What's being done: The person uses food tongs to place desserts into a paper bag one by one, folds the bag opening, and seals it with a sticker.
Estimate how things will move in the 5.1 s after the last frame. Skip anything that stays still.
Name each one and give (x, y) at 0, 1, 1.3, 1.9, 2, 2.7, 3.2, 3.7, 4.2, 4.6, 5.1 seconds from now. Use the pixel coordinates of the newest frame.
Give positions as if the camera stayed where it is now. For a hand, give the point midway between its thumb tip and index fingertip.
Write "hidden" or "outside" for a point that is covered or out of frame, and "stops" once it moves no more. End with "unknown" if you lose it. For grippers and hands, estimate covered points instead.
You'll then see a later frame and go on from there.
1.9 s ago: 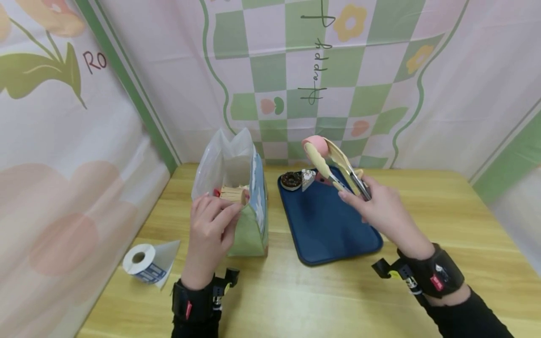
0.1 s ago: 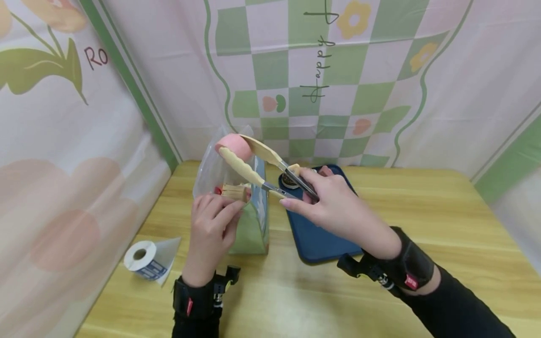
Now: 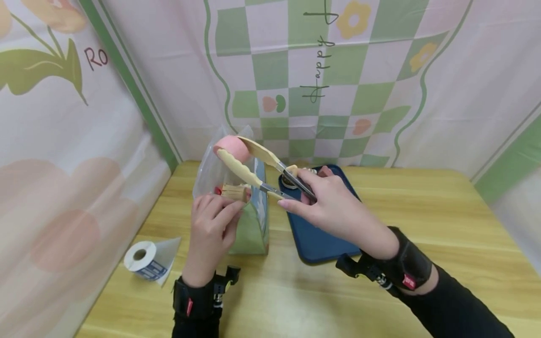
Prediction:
cream-tipped metal food tongs: (270, 177) (310, 173) (322, 177) (337, 179) (340, 181) (345, 188) (347, 191) stops
pink layered cake slice: (325, 172) (325, 172) (325, 172) (325, 172) (325, 172) (325, 172) (325, 172) (325, 172) (331, 174) (334, 175) (336, 171)
right hand: (294, 197) (321, 187) (331, 188) (347, 191) (349, 192) (358, 192) (360, 202) (359, 206) (360, 206) (362, 205) (365, 200)

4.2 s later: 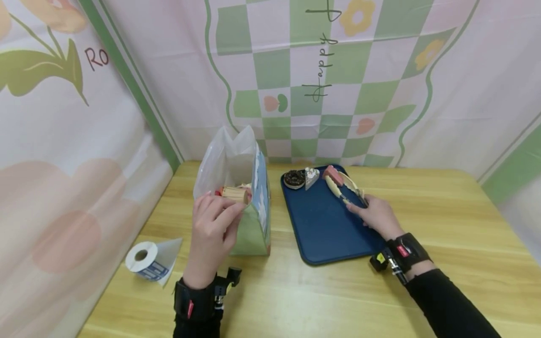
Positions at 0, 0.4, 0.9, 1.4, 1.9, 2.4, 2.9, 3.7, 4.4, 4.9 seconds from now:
cream-tipped metal food tongs: (351, 194) (352, 195) (354, 194) (355, 188) (350, 182) (346, 178) (338, 173) (316, 164) (288, 169) (275, 178)
pink layered cake slice: (334, 176) (336, 176) (338, 172) (338, 165) (332, 157) (322, 150) (312, 143) (284, 130) (251, 138) (232, 151)
right hand: (363, 207) (366, 206) (368, 201) (367, 197) (365, 190) (361, 184) (352, 188) (334, 181) (311, 193) (294, 195)

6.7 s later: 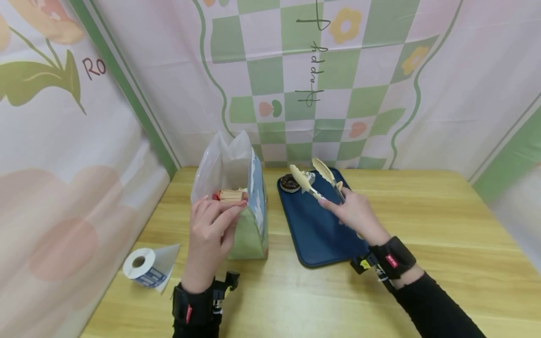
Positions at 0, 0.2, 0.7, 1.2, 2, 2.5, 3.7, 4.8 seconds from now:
cream-tipped metal food tongs: (325, 187) (325, 188) (325, 191) (325, 192) (325, 195) (323, 194) (328, 188) (323, 169)
white cream cake slice: (309, 177) (309, 177) (309, 177) (309, 177) (309, 177) (307, 177) (310, 166) (295, 139)
right hand: (336, 200) (336, 199) (337, 201) (337, 204) (337, 208) (336, 208) (340, 199) (339, 189)

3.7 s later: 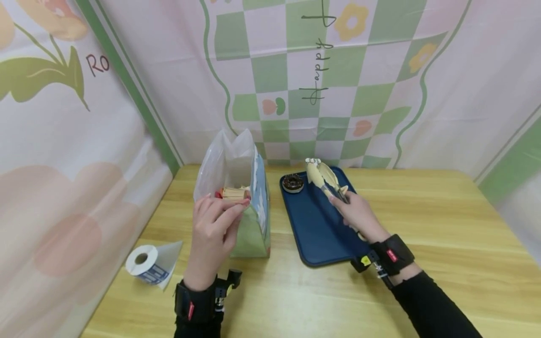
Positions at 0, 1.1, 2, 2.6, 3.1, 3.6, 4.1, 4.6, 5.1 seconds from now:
cream-tipped metal food tongs: (331, 187) (327, 168) (305, 164) (270, 180) (299, 169) (309, 177) (311, 185) (310, 192) (308, 196)
white cream cake slice: (314, 164) (300, 137) (264, 122) (225, 146) (246, 191) stops
right hand: (343, 198) (343, 188) (319, 184) (291, 199) (314, 187) (325, 190) (324, 195) (323, 198) (322, 205)

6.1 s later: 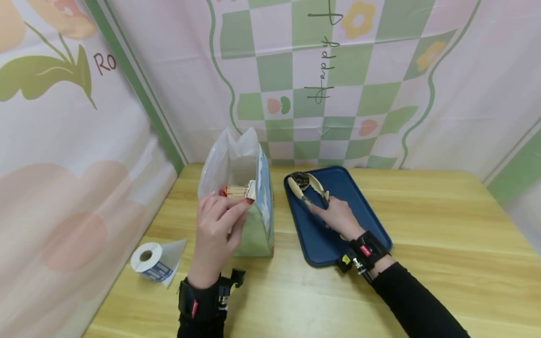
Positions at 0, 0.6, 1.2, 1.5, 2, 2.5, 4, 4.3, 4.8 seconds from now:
cream-tipped metal food tongs: (314, 197) (319, 190) (317, 180) (314, 174) (310, 167) (289, 165) (328, 182) (341, 188) (361, 193)
chocolate sprinkled donut: (299, 180) (301, 172) (293, 161) (289, 151) (293, 145) (267, 145) hidden hidden hidden
right hand: (326, 208) (330, 197) (331, 191) (330, 183) (327, 184) (309, 182) (345, 199) (359, 207) (377, 214)

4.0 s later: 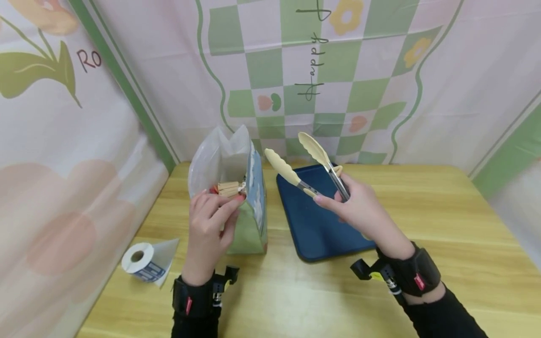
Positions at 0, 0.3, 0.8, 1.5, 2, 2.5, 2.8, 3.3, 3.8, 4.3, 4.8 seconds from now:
cream-tipped metal food tongs: (316, 178) (329, 183) (352, 187) (380, 188) (391, 190) (404, 198) (408, 202) (404, 206) (403, 210) (406, 220) (406, 220)
left hand: (250, 206) (250, 205) (251, 205) (251, 205) (250, 205) (250, 206) (250, 206) (251, 205) (251, 205) (252, 203) (231, 216)
right hand: (333, 195) (347, 203) (365, 210) (384, 208) (399, 202) (418, 206) (420, 212) (418, 217) (411, 225) (405, 192) (301, 159)

